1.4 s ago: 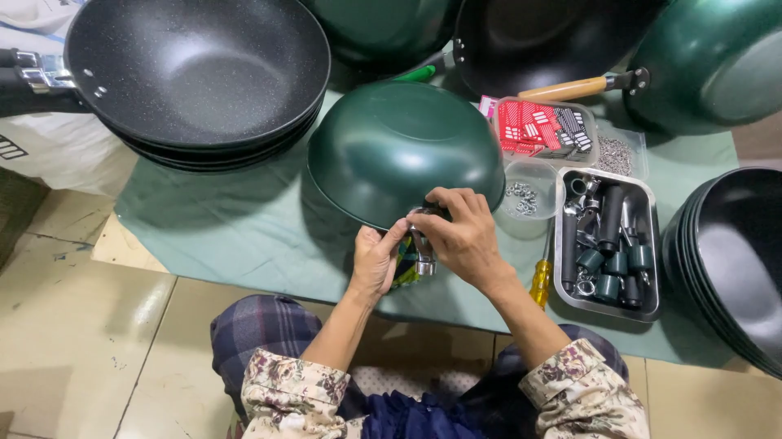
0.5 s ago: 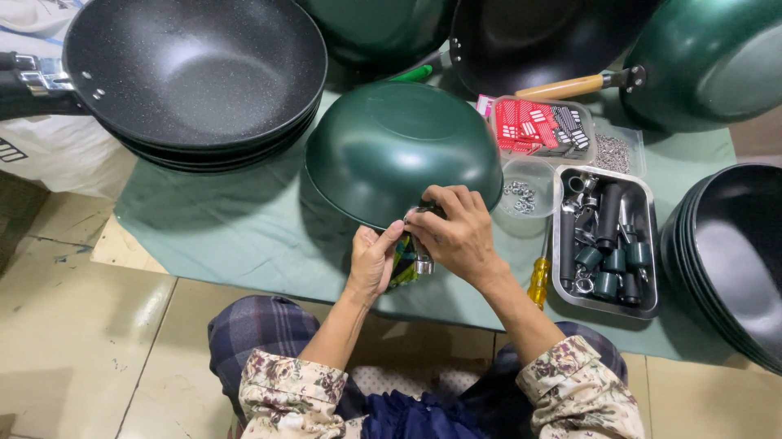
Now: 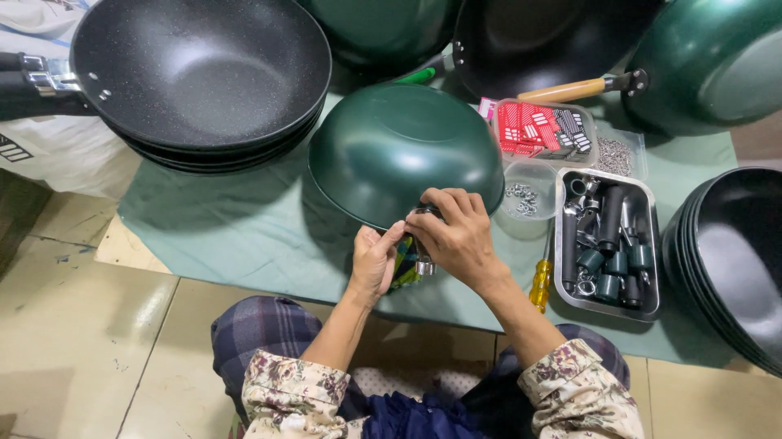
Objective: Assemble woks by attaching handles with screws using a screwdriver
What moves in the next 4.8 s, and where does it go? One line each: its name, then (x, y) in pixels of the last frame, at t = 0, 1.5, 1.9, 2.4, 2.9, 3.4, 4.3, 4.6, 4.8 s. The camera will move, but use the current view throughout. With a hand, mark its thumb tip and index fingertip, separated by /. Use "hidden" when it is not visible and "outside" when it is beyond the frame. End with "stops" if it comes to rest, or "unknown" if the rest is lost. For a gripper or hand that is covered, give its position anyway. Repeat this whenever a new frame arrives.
left hand: (404, 219)/(401, 203) (401, 229)/(398, 218) (406, 222)/(402, 209) (404, 223)/(402, 210) (404, 225)/(400, 211) (406, 227)/(401, 213) (401, 219)/(394, 207) (397, 218)/(386, 213) (394, 222)/(383, 218)
right hand: (408, 221)/(412, 220) (407, 226)/(423, 222) (409, 223)/(413, 214) (412, 220)/(409, 220) (411, 222)/(420, 220) (414, 220)/(420, 225) (485, 184)/(487, 188) (491, 195)/(491, 192) (490, 202)/(494, 199)

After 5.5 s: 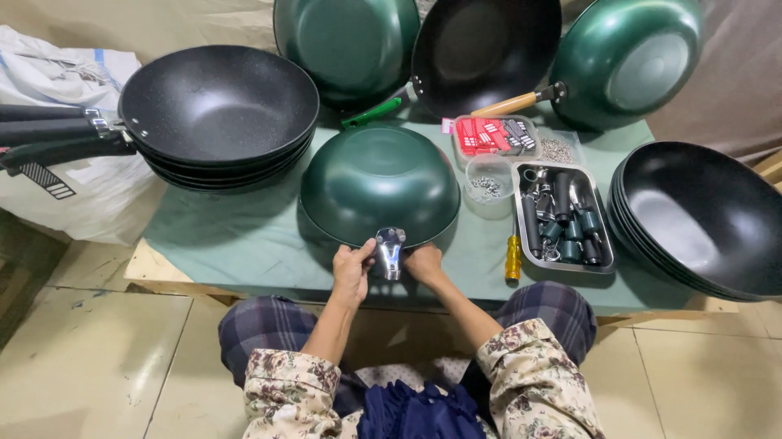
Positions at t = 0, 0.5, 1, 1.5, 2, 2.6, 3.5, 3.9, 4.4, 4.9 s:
green wok with black interior and metal handle bracket: (380, 188) (379, 188) (380, 200) (395, 200) (368, 177) (381, 193) (385, 186) stops
green and yellow patterned cloth: (449, 243) (482, 230) (475, 232) (475, 232) (475, 232) (475, 232) (475, 232) (489, 232) stops
yellow-handled screwdriver: (513, 246) (513, 246) (513, 246) (513, 246) (513, 246) (513, 246) (513, 246) (513, 246) (536, 257) (558, 285)
left hand: (374, 240)/(362, 246) (371, 240)/(359, 246) (372, 252)/(361, 257) (324, 289)/(302, 234) (295, 216)/(288, 195) (310, 228)/(301, 215) (352, 235)/(346, 253) (459, 266)/(474, 253) (494, 261)/(503, 247) (497, 258)/(498, 235)
right hand: (401, 248)/(408, 248) (503, 232)/(510, 222) (463, 217)/(458, 189) (479, 183)/(456, 167) (411, 94)/(427, 99) (461, 178)/(465, 164) (506, 210)/(499, 207) (506, 267)/(500, 265) (510, 294)/(502, 288) (584, 326)/(568, 321)

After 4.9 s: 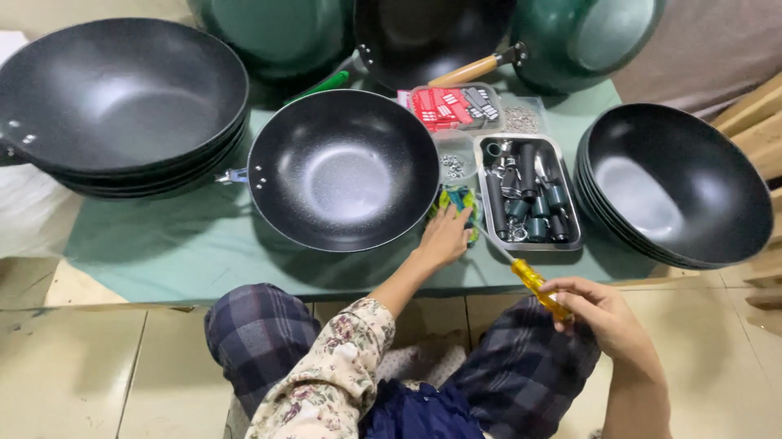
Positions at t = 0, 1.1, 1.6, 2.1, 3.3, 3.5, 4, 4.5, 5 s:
green wok with black interior and metal handle bracket: (343, 171) (366, 179) (373, 212) (380, 220) (385, 223) (385, 222) (381, 223) stops
yellow-handled screwdriver: (525, 273) (350, 187) (347, 208) (328, 192) (305, 199) (301, 197) (303, 195) (309, 194) (310, 193)
left hand: (470, 230)/(469, 207) (278, 202)/(283, 195) (282, 230)/(276, 202) (277, 207)/(272, 208) (272, 207)/(277, 214) stops
right hand: (557, 295)/(542, 292) (404, 180)/(397, 169) (401, 201)/(393, 195) (387, 189)/(381, 181) (378, 208)/(370, 182) (376, 205)/(369, 175) (375, 198)/(376, 183) (379, 204)/(376, 177) (379, 195)/(376, 181)

